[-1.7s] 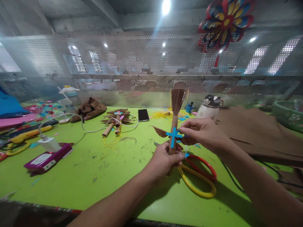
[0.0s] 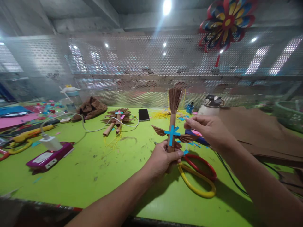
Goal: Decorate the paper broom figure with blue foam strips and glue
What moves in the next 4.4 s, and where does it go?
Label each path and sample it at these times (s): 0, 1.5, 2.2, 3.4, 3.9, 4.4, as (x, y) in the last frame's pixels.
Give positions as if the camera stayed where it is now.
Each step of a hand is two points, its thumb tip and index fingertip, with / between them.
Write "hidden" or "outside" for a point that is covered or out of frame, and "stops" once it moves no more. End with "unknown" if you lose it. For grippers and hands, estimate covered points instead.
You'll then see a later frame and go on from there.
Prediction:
brown paper broom figure with wings: (172, 129) (172, 129) (159, 123) (159, 122) (161, 122) (172, 127)
dark blue hot glue gun: (193, 135) (193, 135) (193, 135) (189, 135) (225, 109) (220, 124)
small blue foam strip: (176, 129) (176, 128) (175, 141) (172, 140) (176, 143) (187, 156)
left hand: (187, 154)/(178, 148) (184, 153)/(178, 148) (175, 142)/(169, 139) (173, 141)/(167, 138) (177, 144)/(170, 142) (186, 157)/(181, 153)
right hand: (186, 121)/(187, 128) (174, 127)/(177, 131) (175, 140)/(179, 146) (194, 140)/(188, 133) (223, 112)/(213, 115) (219, 132)/(208, 128)

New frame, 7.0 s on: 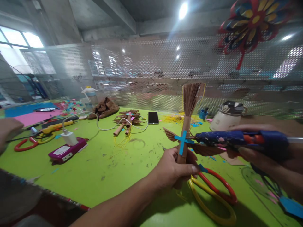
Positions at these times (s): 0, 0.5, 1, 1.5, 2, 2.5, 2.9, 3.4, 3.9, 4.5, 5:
brown paper broom figure with wings: (185, 134) (187, 134) (176, 129) (170, 125) (168, 125) (169, 127) (183, 134) (187, 136) stops
dark blue hot glue gun: hidden hidden (222, 130) (206, 159) stops
small blue foam strip: (202, 168) (204, 171) (198, 162) (192, 153) (188, 146) (199, 140) (195, 136) (193, 137) stops
small blue foam strip: hidden hidden hidden hidden hidden (184, 149) (189, 155) (197, 164) stops
left hand: (203, 172)/(195, 164) (204, 173)/(196, 165) (196, 162)/(187, 155) (189, 152)/(180, 146) (188, 150)/(180, 145) (188, 151)/(179, 146) (199, 164)/(190, 158) (201, 169)/(192, 161) stops

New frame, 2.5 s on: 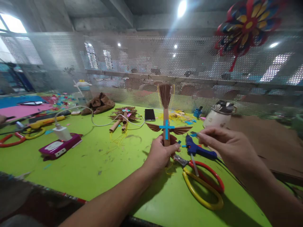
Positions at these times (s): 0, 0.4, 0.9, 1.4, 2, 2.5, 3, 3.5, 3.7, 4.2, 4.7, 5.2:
brown paper broom figure with wings: (166, 124) (179, 130) (183, 132) stops
small blue foam strip: (194, 135) (190, 132) (189, 133) stops
small blue foam strip: (179, 144) (184, 149) (191, 157) stops
left hand: (183, 145)/(175, 142) (193, 157)/(185, 152) (195, 162)/(186, 155) stops
right hand: (200, 138)/(200, 140) (194, 131)/(197, 136) (192, 132)/(196, 137) (190, 134)/(194, 140) (191, 135)/(195, 141) (190, 135)/(193, 141) (189, 133)/(192, 139) (189, 134)/(191, 139) (188, 133)/(191, 140) (193, 128)/(197, 139) (190, 132)/(191, 138) (191, 133)/(190, 138)

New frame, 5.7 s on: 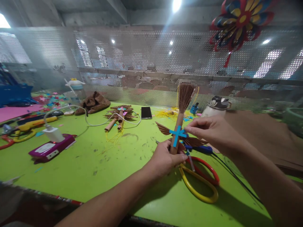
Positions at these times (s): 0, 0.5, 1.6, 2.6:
brown paper broom figure with wings: (178, 129) (177, 128) (160, 122) (162, 122)
small blue foam strip: (183, 131) (183, 130) (164, 122) (166, 123)
small blue foam strip: (188, 153) (188, 152) (177, 141) (178, 142)
left hand: (191, 157)/(184, 152) (191, 157)/(183, 150) (178, 142)/(170, 138) (179, 142)/(170, 139)
right hand: (186, 129)/(185, 134) (187, 126)/(191, 136) (180, 141)/(180, 146) (180, 140)/(180, 145)

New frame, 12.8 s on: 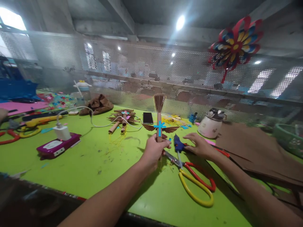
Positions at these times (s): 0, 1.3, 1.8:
brown paper broom figure with wings: (160, 124) (167, 127) (168, 128)
small blue foam strip: (163, 124) (171, 128) (172, 128)
small blue foam strip: (158, 124) (166, 126) (167, 127)
left hand: (171, 141)/(165, 137) (180, 146)/(175, 144) (181, 150)/(174, 144)
right hand: (184, 146)/(181, 139) (182, 146)/(182, 149) (181, 145)/(182, 149)

